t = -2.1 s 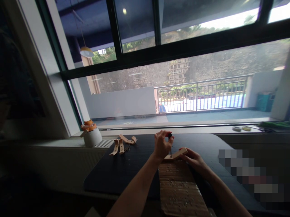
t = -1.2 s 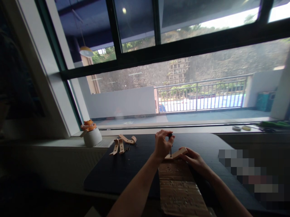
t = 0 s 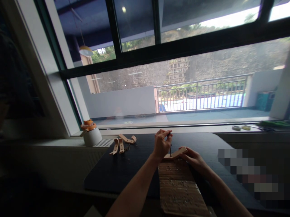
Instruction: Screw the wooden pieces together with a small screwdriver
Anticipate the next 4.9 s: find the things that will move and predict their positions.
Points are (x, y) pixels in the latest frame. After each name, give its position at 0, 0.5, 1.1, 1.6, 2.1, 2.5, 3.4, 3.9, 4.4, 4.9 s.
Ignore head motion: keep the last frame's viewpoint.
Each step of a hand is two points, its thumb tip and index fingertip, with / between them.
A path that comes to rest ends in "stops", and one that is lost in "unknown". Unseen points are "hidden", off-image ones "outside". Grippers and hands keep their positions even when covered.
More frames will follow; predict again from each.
left hand: (171, 134)/(173, 130) (173, 140)/(174, 140) (175, 156)/(171, 153) (172, 161)/(168, 157) (171, 160)/(169, 154) (166, 157)/(160, 145) (164, 160)/(161, 153) stops
right hand: (180, 153)/(178, 149) (178, 134)/(176, 133) (168, 134)/(168, 133) (165, 135)/(166, 134) (167, 135)/(168, 133) (167, 136)/(168, 134) (166, 135)/(167, 133) (166, 135)/(168, 135) (167, 135)/(169, 133) (169, 134)/(171, 133)

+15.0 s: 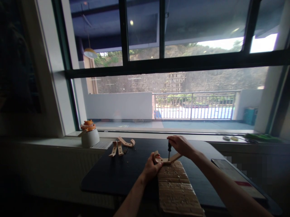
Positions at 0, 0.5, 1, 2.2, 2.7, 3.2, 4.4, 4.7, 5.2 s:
right hand: (166, 141)/(166, 140) (165, 142)/(165, 139) (166, 142)/(166, 140) (166, 147)/(167, 145) (167, 149)/(168, 147) (166, 147)/(166, 144) (165, 146)/(166, 144) (167, 146)/(168, 144) (165, 146)/(165, 143)

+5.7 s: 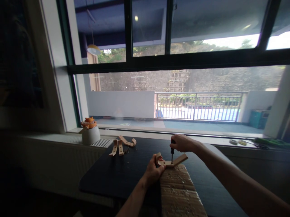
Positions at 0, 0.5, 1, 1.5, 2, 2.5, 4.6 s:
curved wooden hook piece: (172, 165) (172, 165) (172, 166) (172, 166) (172, 165) (170, 165) (164, 149)
left hand: (165, 167)/(162, 159) (165, 167)/(162, 159) (165, 166)/(162, 160) (165, 166)/(162, 159) (165, 166)/(162, 159) (166, 168)/(162, 158) (160, 153)/(159, 148)

